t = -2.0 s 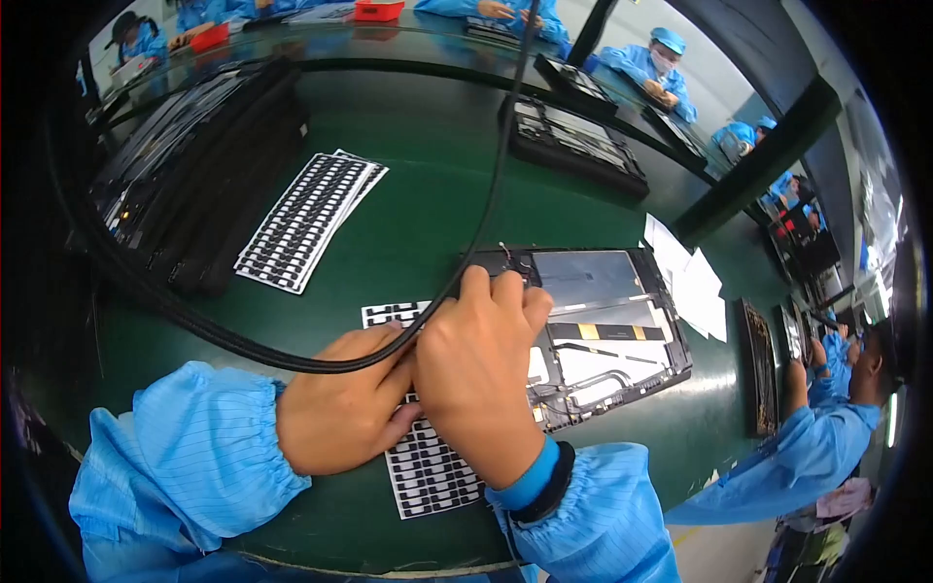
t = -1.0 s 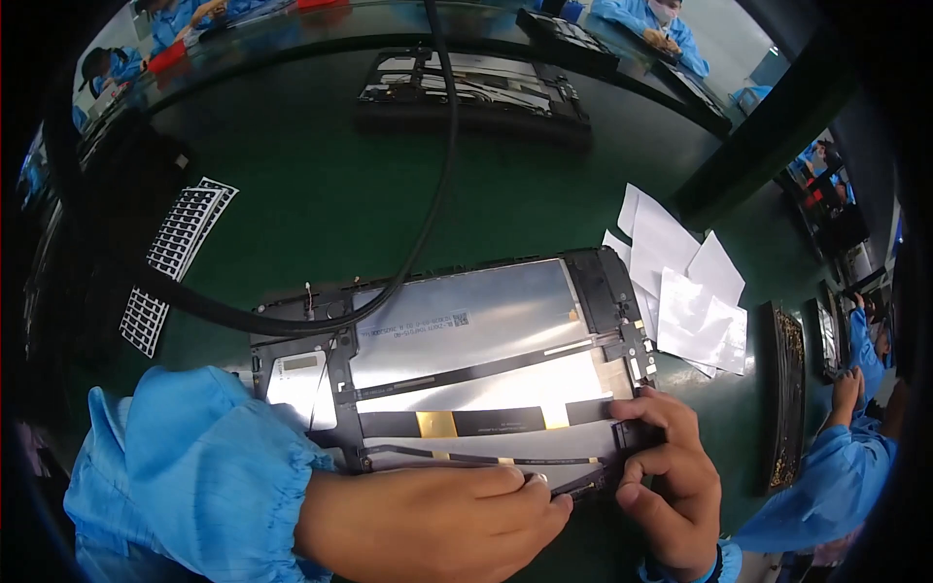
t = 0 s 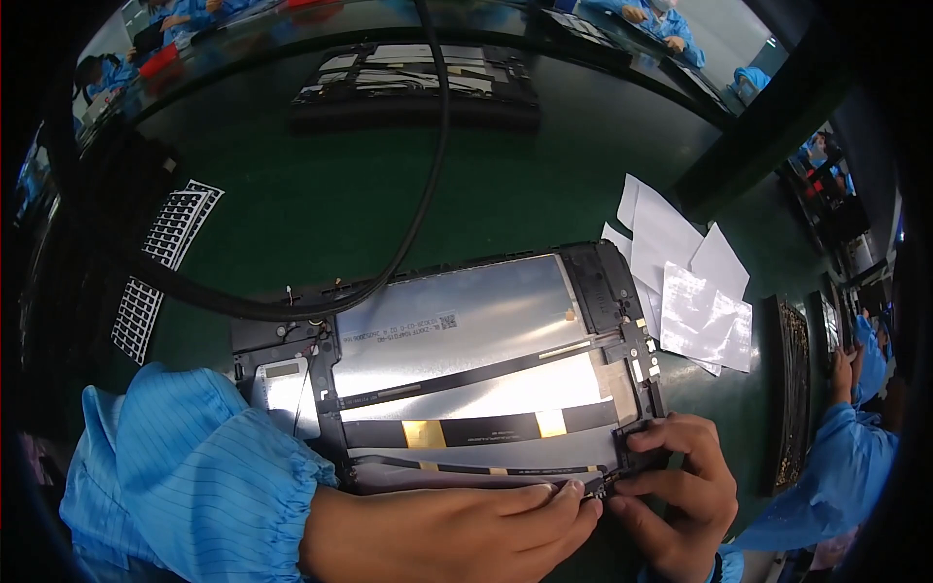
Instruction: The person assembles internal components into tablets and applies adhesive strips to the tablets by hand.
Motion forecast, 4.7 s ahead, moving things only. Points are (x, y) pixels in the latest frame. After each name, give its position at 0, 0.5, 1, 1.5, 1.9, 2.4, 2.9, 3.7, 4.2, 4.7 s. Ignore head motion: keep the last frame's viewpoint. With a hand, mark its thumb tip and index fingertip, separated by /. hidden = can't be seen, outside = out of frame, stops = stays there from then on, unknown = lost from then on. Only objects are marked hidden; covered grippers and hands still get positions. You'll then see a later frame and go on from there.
open black tablet assembly: (449, 379) (470, 379) (508, 379) (43, 174) (50, 234) (42, 229) stops
open black tablet assembly: (415, 79) (415, 79) (415, 79) (415, 79) (415, 79) (415, 79) (415, 79) (314, 77) (520, 297) (341, 420)
white sheet of black adhesive strips: (198, 503) (198, 503) (198, 503) (198, 503) (198, 503) (198, 503) (198, 503) (198, 503) (214, 497) (224, 501)
left hand: (543, 571)/(593, 517) (524, 545)/(588, 503) (489, 301)/(516, 229) unknown
right hand: (623, 501)/(637, 484) (630, 489)/(643, 467) (561, 459)/(638, 404) unknown

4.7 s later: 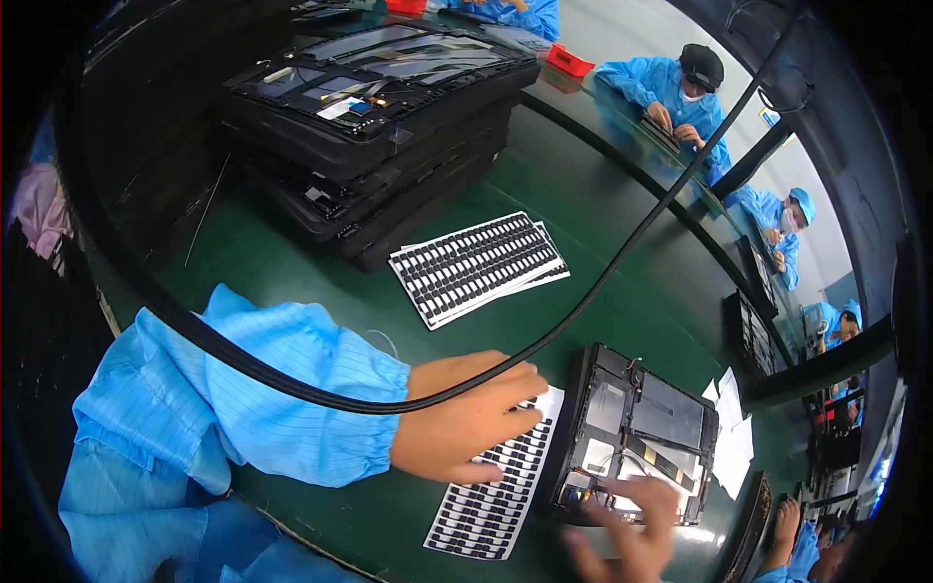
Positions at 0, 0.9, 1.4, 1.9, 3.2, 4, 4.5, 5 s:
white sheet of black adhesive strips: (496, 469) (495, 460) (506, 413) (506, 413) (506, 413) (506, 413) (499, 440) (498, 439)
left hand: (494, 470)/(535, 414) (479, 468)/(531, 405) (565, 540)/(601, 521) (561, 529)/(589, 524) (579, 571)/(605, 545) (464, 545)/(502, 527) (482, 472)/(524, 414) (481, 459)/(528, 412)
right hand: (580, 533)/(597, 506) (563, 439)/(573, 429) (639, 534)/(642, 529) (633, 534)/(640, 527) (636, 534)/(644, 526) (584, 487)/(593, 472) (550, 416)/(565, 415) (529, 558)/(542, 546)

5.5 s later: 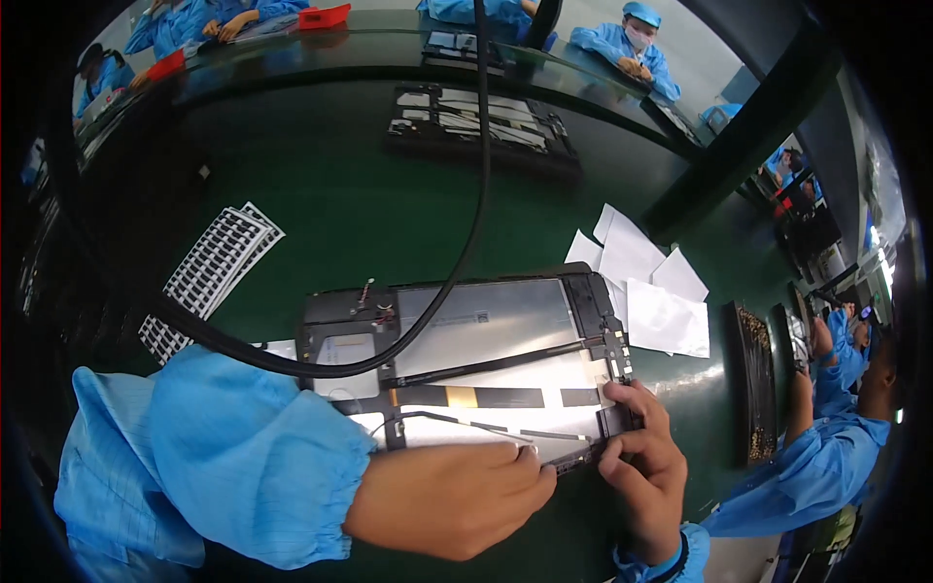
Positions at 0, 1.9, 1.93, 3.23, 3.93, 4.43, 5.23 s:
open black tablet assembly: (466, 376) (470, 374) (472, 376) (66, 143) (63, 189) (34, 227) (34, 227)
open black tablet assembly: (481, 124) (481, 124) (481, 124) (481, 124) (481, 124) (283, 117) (377, 91)
left hand: (490, 514)/(530, 485) (530, 518)/(565, 477) (525, 517)/(561, 479) (67, 116)/(81, 117) (61, 183)/(64, 196) (169, 358)/(165, 340) (288, 110)/(263, 86)
right hand: (605, 469)/(607, 465) (606, 475)/(614, 463) (605, 473)/(613, 462) (103, 82)/(172, 34) (92, 152)/(154, 115) (314, 159)/(315, 133) (506, 91)/(503, 98)

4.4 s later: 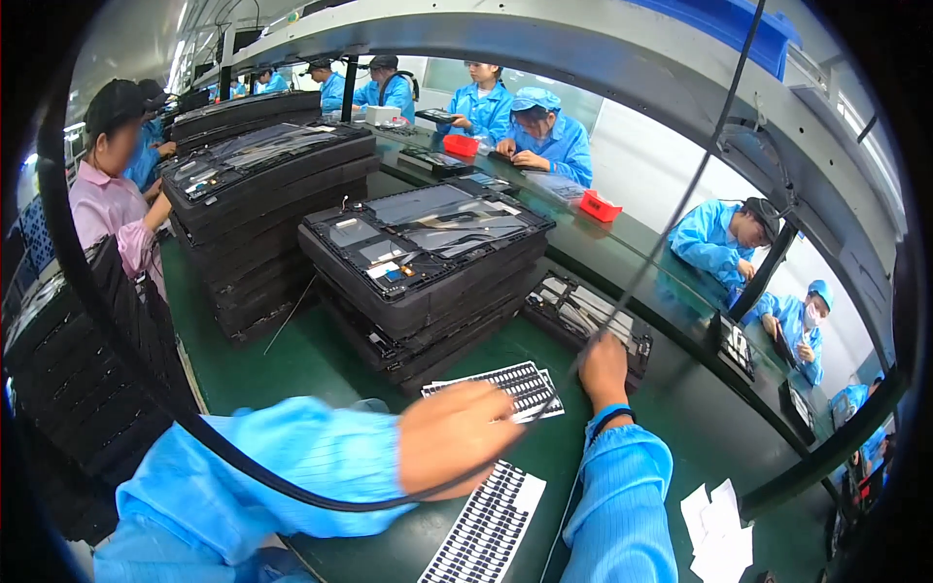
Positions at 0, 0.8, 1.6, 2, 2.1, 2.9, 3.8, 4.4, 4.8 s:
open black tablet assembly: (586, 318) (652, 350) (613, 539) (613, 539) (613, 539) (611, 547) (605, 546) stops
white sheet of black adhesive strips: (484, 532) (484, 532) (474, 524) (483, 527) (479, 527) (502, 508) stops
left hand: (494, 436)/(505, 427) (604, 328)/(589, 289) (474, 533)/(504, 516) (485, 531)/(519, 502) (484, 530)/(518, 501) outside outside outside outside
right hand: (582, 356)/(594, 341) (713, 385)/(707, 386) (678, 582)/(686, 575) (534, 530)/(537, 523) (532, 526)/(536, 521) outside outside outside outside

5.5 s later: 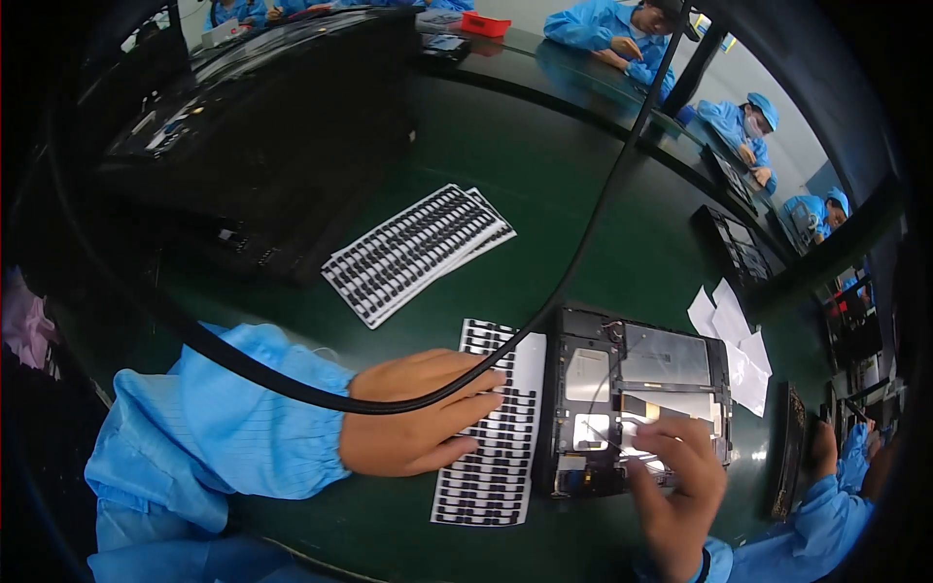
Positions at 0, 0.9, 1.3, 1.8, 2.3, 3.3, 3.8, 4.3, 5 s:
open black tablet assembly: (637, 401) (637, 401) (619, 400) (616, 400) (618, 397) (628, 395) (645, 407) (581, 14) (262, 48)
white sheet of black adhesive strips: (491, 423) (483, 428) (469, 427) stops
left hand: (466, 450)/(496, 408) (472, 434)/(501, 377) (580, 549)/(609, 532) (639, 504)/(656, 488) (662, 502)/(683, 480) (643, 494)/(676, 479) (655, 368)/(650, 331) outside (261, 33)/(241, 66)
right hand: (634, 471)/(639, 455) (511, 395)/(528, 382) (712, 495)/(713, 492) (704, 482)/(703, 483) (703, 483)/(704, 483) (694, 480)/(705, 472) (631, 505)/(682, 473) (772, 119)/(750, 66) (303, 38)/(393, 25)

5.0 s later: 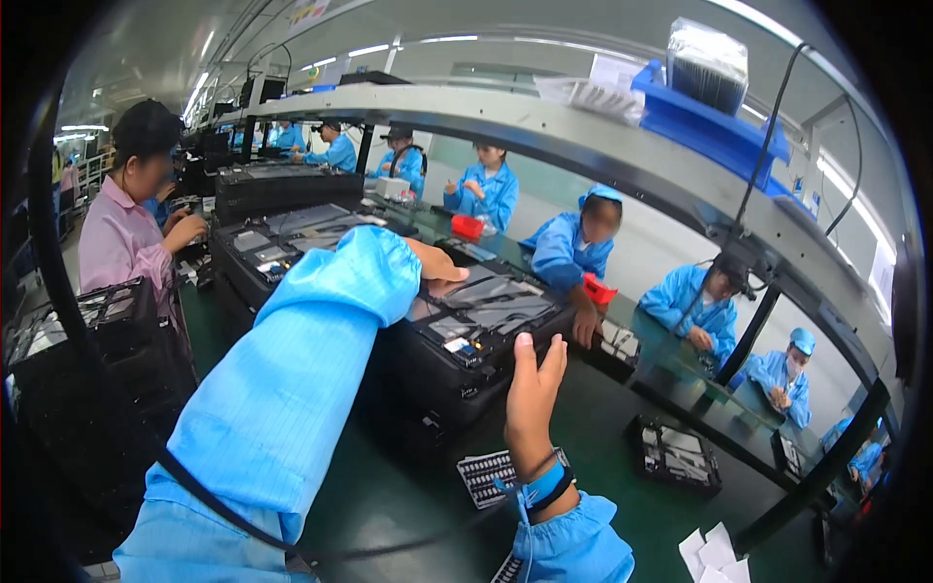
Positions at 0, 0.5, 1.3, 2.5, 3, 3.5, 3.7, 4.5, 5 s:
open black tablet assembly: (675, 453) (675, 453) (649, 438) outside outside outside outside stops
white sheet of black adhesive strips: (509, 570) (509, 570) (509, 570) outside outside outside stops
left hand: (467, 275)/(442, 285) (480, 285)/(462, 271) (631, 465)/(622, 425) outside outside outside outside outside outside
right hand: (516, 334)/(555, 331) (544, 330)/(550, 337) (698, 456)/(704, 467) outside outside outside outside outside outside

